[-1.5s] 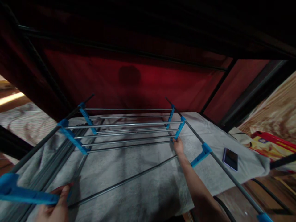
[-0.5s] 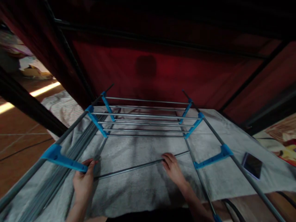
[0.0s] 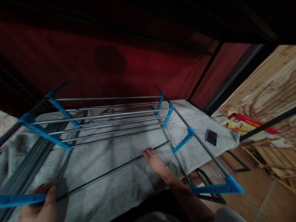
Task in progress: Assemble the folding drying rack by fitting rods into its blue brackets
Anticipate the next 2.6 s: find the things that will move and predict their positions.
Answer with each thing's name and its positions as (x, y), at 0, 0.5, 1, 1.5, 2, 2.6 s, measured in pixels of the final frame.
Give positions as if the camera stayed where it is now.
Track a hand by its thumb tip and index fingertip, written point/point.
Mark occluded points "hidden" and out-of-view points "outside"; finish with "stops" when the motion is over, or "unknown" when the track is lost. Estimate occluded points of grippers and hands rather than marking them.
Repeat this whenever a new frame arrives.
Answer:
thin grey metal rod: (129, 162) (131, 160) (122, 165) (122, 169) (127, 165) (123, 169)
right hand: (143, 159)/(141, 158) (144, 159)/(142, 157) (148, 157)/(144, 155) (151, 160)/(149, 158) (152, 154)/(149, 151) (149, 156)/(146, 153)

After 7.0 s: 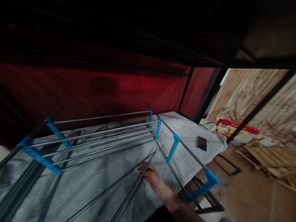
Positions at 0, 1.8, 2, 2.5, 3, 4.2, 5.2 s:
thin grey metal rod: (124, 177) (124, 177) (124, 177) (121, 181) (127, 165) (130, 165) (130, 165)
thicker grey metal rod: (133, 188) (123, 193) (116, 199) (114, 201) hidden (116, 192) (117, 193)
metal rack frame with blue brackets: (118, 145) (118, 145) (118, 145) (118, 145) (118, 145) (114, 154) hidden
right hand: (143, 173)/(142, 166) (149, 178)/(148, 183) (138, 179)/(136, 181) (131, 173)/(129, 174) (132, 164)/(130, 164) (117, 198)/(109, 200) outside

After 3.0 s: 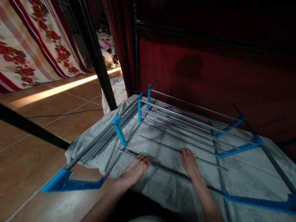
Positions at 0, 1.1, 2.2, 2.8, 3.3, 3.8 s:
right hand: (181, 154)/(179, 152) (162, 168)/(156, 163) (128, 151)/(126, 150) (128, 150)/(126, 149) (128, 150)/(126, 149) (134, 152)/(134, 149)

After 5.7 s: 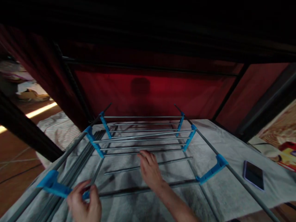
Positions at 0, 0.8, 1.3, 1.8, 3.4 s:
left hand: (96, 180)/(91, 176) (93, 149)/(92, 148) (93, 137)/(94, 136) unknown
right hand: (142, 163)/(136, 156) (130, 140)/(127, 140) (130, 136)/(125, 135) (128, 136)/(126, 136) (124, 136)/(123, 136)

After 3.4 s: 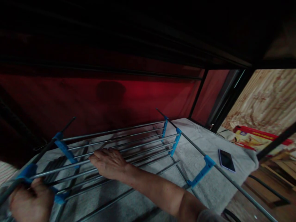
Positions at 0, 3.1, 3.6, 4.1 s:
right hand: (96, 162)/(94, 162) (176, 143)/(181, 133) (177, 144)/(180, 133) (177, 151)/(182, 140)

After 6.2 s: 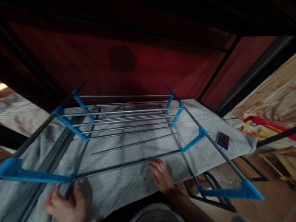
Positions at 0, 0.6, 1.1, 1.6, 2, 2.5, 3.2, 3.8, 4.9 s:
thin grey metal rod: (136, 144) (136, 144) (136, 144) (136, 144) (136, 144) (140, 142) (143, 147) (146, 153) (147, 154)
right hand: (153, 172)/(148, 166) (164, 178)/(159, 171) (163, 177)/(159, 171) (163, 176)/(158, 170) (165, 178)/(161, 169) (163, 176)/(159, 169) (164, 171)/(160, 165) (171, 153)/(170, 151) (176, 149)/(175, 152)

